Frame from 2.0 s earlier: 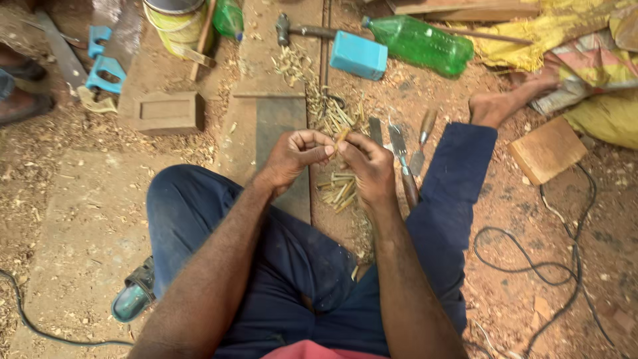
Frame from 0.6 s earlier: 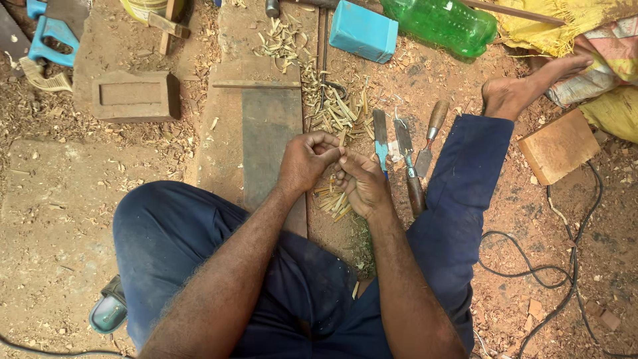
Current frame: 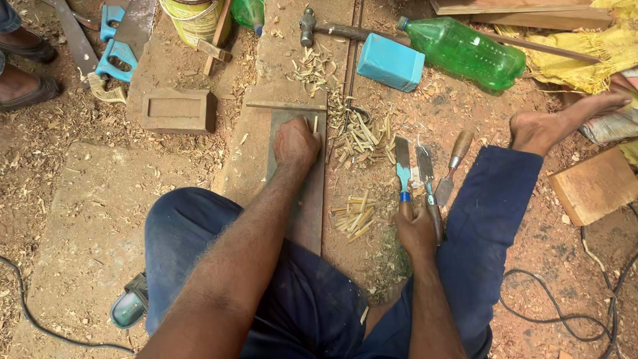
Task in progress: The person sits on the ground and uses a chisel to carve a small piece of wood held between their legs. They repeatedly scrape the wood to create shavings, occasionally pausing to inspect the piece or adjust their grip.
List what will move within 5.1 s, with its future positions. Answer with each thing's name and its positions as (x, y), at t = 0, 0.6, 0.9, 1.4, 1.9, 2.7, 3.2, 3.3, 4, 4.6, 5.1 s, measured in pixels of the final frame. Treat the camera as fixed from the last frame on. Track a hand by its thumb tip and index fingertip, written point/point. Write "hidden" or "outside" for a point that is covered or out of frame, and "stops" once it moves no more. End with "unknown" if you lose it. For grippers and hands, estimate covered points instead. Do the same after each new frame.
blue chisel with wooden handle: (404, 189) (366, 189) (334, 185) (329, 182) (326, 175) (403, 187) (404, 188) (404, 188) (404, 188) (400, 194) (416, 181)
small wooden peg: (316, 124) (314, 117) (314, 117) (314, 117) (329, 142) (349, 179) hidden hidden hidden hidden hidden
small wooden peg: hidden hidden hidden hidden hidden hidden hidden hidden (371, 163) (318, 128) (316, 112)
left hand: (316, 135)/(307, 132) (363, 145)/(350, 136) (376, 177)/(359, 179) (368, 163)/(359, 170) (363, 142)/(354, 151) (347, 182)/(332, 175) (308, 148)/(299, 153) (310, 137)/(303, 139) (355, 199)/(356, 167) (316, 137)/(309, 137) (322, 121)/(309, 122)
right hand: (395, 218)/(405, 218) (359, 222)/(374, 195) (337, 219)/(349, 195) (327, 213)/(340, 194) (319, 197)/(333, 174) (402, 209)/(409, 212) (369, 159)/(370, 156) (364, 153)/(364, 149) (379, 183)/(380, 179) (391, 221)/(411, 207) (399, 209)/(418, 190)

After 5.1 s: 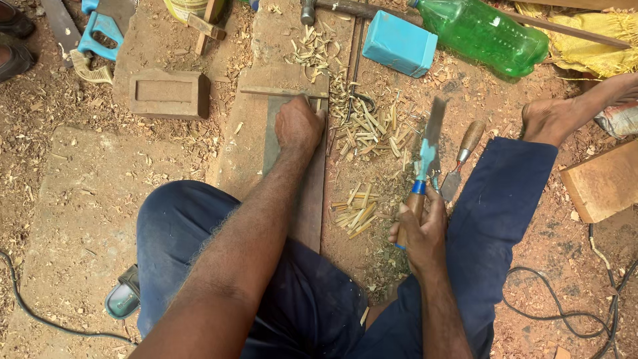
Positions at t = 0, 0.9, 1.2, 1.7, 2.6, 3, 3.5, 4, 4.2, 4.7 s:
blue chisel with wooden handle: (422, 177) (332, 178) (331, 173) (370, 178) (334, 185) (331, 168) (362, 174) (353, 178) (341, 182) (336, 182)
left hand: (323, 113)/(309, 113) (377, 163)/(360, 166) (375, 154)/(364, 157) (319, 118)/(306, 124) (383, 175)/(362, 174) (379, 152)/(363, 154) (322, 119)/(307, 123) (329, 117)/(308, 116) (381, 165)/(368, 162) (381, 163)/(363, 165)
right hand: (403, 209)/(423, 188) (328, 208)/(345, 186) (321, 198)/(338, 172) (362, 209)/(385, 176) (337, 213)/(339, 194) (332, 191)/(339, 173) (363, 200)/(369, 179) (355, 205)/(360, 184) (347, 208)/(349, 188) (340, 208)/(344, 190)

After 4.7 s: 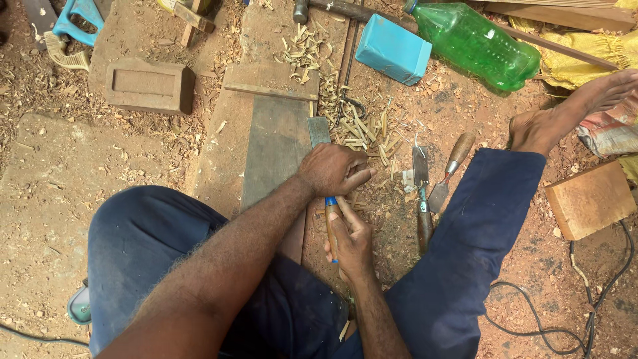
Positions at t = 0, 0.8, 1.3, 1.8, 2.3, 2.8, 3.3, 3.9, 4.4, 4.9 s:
blue chisel with wooden handle: (328, 189) (398, 191) (411, 188) stops
small wooden peg: (311, 110) (318, 106) (349, 184) hidden hidden hidden hidden hidden hidden hidden
small wooden peg: hidden hidden hidden hidden hidden hidden hidden hidden (361, 159) (343, 193)
left hand: (375, 171)/(356, 172) (320, 116)/(304, 120) (340, 186)/(334, 178) (297, 104)/(295, 121) (318, 118)/(315, 139) (359, 182)/(346, 179) (344, 178)/(345, 178) (302, 124)/(295, 123) (351, 170)/(348, 159) (340, 191)/(340, 197)
right hand: (330, 215)/(336, 196) (382, 212)/(396, 202) (427, 214)/(438, 203) (625, 350)/(625, 341) (413, 354)/(407, 331) (412, 292)/(419, 284) (442, 347)/(448, 340) (376, 130)/(378, 125) (359, 178)/(362, 175) (345, 202)/(350, 199)

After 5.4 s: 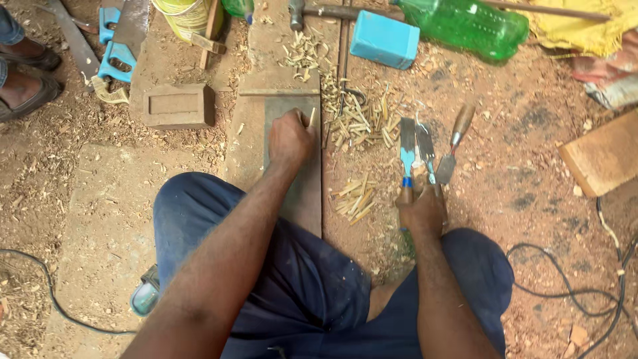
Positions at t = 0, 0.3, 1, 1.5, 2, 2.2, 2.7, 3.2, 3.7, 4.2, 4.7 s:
blue chisel with wooden handle: (407, 176) (409, 171) (333, 173) (329, 176) (325, 158) (327, 150) (354, 158) (349, 161) (334, 175) (329, 173) (330, 160)
small wooden peg: (312, 118) (310, 102) (302, 95) (302, 95) (302, 95) (302, 95) (310, 98) (308, 103) stops
left hand: (310, 127)/(304, 125) (312, 118)/(301, 118) (379, 172)/(365, 168) (372, 171)/(362, 164) (368, 143)/(358, 144) (363, 126)/(359, 129) (313, 116)/(304, 117) (312, 117)/(303, 120) (378, 172)/(361, 171) (374, 166)/(359, 163) (373, 155)/(361, 151)
right hand: (399, 198)/(422, 189) (400, 191)/(406, 194) (336, 213)/(344, 190) (331, 212)/(338, 191) (324, 187)/(334, 170) (329, 179)/(337, 156) (352, 186)/(363, 165) (348, 189)/(358, 167) (336, 209)/(345, 190) (329, 204)/(339, 187) (328, 192)/(339, 178)

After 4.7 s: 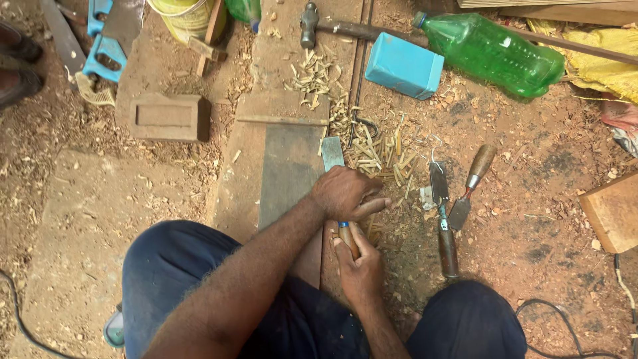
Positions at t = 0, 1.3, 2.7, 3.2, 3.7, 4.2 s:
blue chisel with wooden handle: (341, 207) (386, 215) (343, 214) (342, 206) (340, 204) (365, 209)
left hand: (389, 207)/(374, 195) (310, 152)/(304, 153) (381, 198)/(363, 196) (378, 187)/(367, 184) (379, 188)/(361, 187) (313, 147)/(297, 152)
right hand: (336, 241)/(348, 222) (371, 235)/(385, 206) (334, 242)/(344, 219) (331, 235)/(339, 210) (327, 234)/(337, 208) (350, 232)/(365, 207)

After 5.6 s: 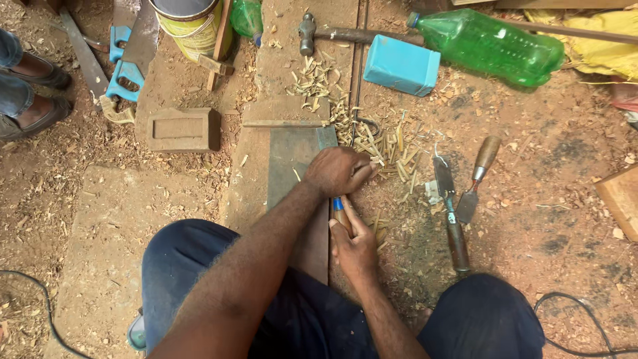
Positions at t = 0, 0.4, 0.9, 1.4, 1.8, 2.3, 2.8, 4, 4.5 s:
blue chisel with wooden handle: (336, 192) (419, 209) (439, 207) stops
small wooden peg: hidden hidden hidden hidden hidden hidden (387, 199) (389, 269) (345, 247)
left hand: (374, 168)/(362, 173) (324, 160)/(307, 154) (352, 218)/(342, 202) (303, 297)/(280, 282) (301, 291)/(281, 278) (309, 285)/(284, 276) (310, 293)/(284, 276) (311, 299)/(286, 286) (345, 261)/(348, 250)
right hand: (330, 224)/(341, 197) (411, 224)/(413, 223) (426, 224)/(435, 218) (337, 227)/(344, 209) (340, 173)/(345, 168) (369, 144)/(369, 138) (391, 212)/(383, 197) (398, 284)/(392, 268) (352, 268)/(357, 244)

